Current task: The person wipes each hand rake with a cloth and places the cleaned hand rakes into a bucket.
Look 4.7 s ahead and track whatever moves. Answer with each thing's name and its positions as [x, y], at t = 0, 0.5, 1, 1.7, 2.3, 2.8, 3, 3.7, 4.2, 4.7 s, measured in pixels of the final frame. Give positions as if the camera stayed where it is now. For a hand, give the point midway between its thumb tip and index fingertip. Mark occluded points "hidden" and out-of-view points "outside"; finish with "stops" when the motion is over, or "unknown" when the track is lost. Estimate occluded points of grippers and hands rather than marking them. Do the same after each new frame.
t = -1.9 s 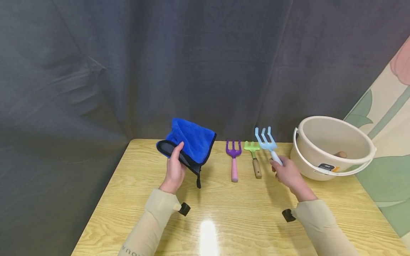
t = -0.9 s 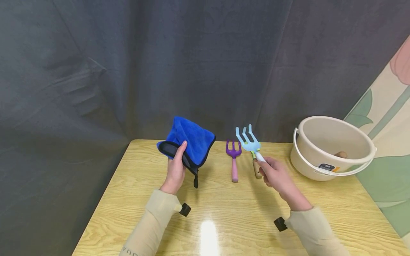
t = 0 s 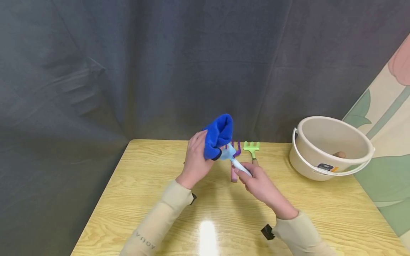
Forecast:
blue cloth with black trim: [218, 136] [221, 147] [232, 158] [219, 152] [226, 157] [229, 160] [223, 156] [221, 155] [227, 160] [219, 155]
light blue hand rake: [233, 159] [232, 166] [241, 170] [229, 168] [235, 171] [240, 174] [232, 170] [231, 168] [239, 174] [230, 169]
left hand: [222, 141] [226, 155] [236, 162] [221, 156] [226, 161] [232, 163] [224, 158] [225, 160] [234, 165] [222, 156]

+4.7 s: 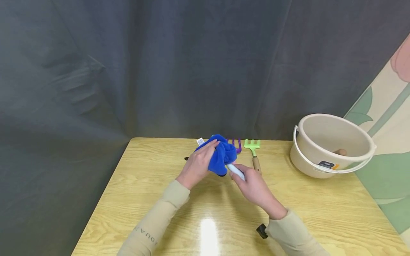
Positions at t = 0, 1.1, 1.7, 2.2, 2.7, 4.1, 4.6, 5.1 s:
blue cloth with black trim: [220, 153] [214, 144] [226, 155] [219, 148] [221, 147] [220, 150] [228, 156] [232, 158]
light blue hand rake: [231, 167] [231, 163] [237, 168] [232, 164] [233, 164] [233, 166] [240, 171] [243, 174]
left hand: [222, 154] [220, 151] [234, 165] [222, 152] [228, 156] [229, 156] [238, 163] [238, 165]

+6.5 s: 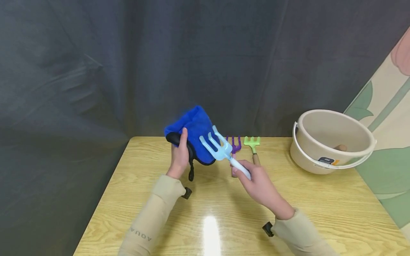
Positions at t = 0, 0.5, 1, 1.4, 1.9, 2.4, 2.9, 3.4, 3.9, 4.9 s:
blue cloth with black trim: [194, 134] [204, 134] [221, 157] [213, 150] [192, 131] [200, 134] [203, 146] [215, 155] [197, 136] [197, 136]
light blue hand rake: [229, 157] [229, 158] [230, 152] [227, 152] [223, 163] [226, 161] [224, 156] [223, 151] [222, 161] [223, 161]
left hand: [191, 127] [211, 144] [223, 155] [215, 144] [197, 134] [204, 137] [210, 147] [220, 153] [202, 137] [197, 135]
right hand: [237, 168] [236, 171] [237, 168] [234, 168] [233, 179] [235, 176] [234, 172] [232, 168] [232, 176] [232, 175]

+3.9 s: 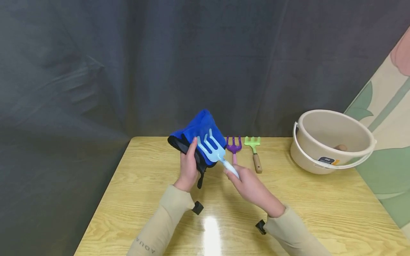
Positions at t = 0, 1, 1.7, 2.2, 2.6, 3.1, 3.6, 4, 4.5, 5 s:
blue cloth with black trim: [197, 135] [198, 136] [219, 153] [199, 137] [196, 134] [201, 138] [219, 155] [209, 145] [196, 136] [190, 137]
light blue hand rake: [222, 160] [224, 160] [226, 147] [222, 158] [221, 163] [223, 158] [227, 147] [224, 153] [220, 161] [227, 165]
left hand: [202, 136] [197, 135] [220, 147] [201, 134] [192, 131] [199, 136] [220, 149] [217, 144] [199, 134] [189, 131]
right hand: [232, 176] [232, 175] [235, 165] [232, 173] [232, 178] [232, 174] [235, 164] [232, 170] [230, 177] [236, 179]

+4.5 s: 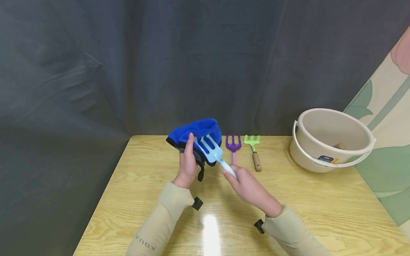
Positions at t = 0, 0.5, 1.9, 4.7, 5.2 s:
blue cloth with black trim: [195, 135] [189, 136] [184, 137] stops
light blue hand rake: [220, 160] [226, 164] [305, 124] hidden [355, 147]
left hand: [199, 133] [189, 130] [181, 131] stops
right hand: [230, 176] [236, 178] [314, 139] unknown

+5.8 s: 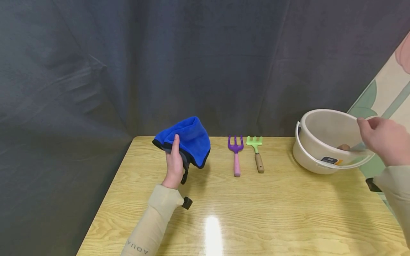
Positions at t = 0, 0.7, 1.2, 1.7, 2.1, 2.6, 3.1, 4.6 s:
green hand rake with wooden handle: [257, 153] [257, 153] [257, 153] [257, 153] [257, 154] [258, 155] [260, 155] [255, 144]
left hand: [181, 134] [182, 134] [184, 135] [186, 136] [187, 136] [188, 136] stops
right hand: [369, 124] [321, 113] [286, 137] [270, 157] [264, 159] [263, 162] [267, 163] [259, 150]

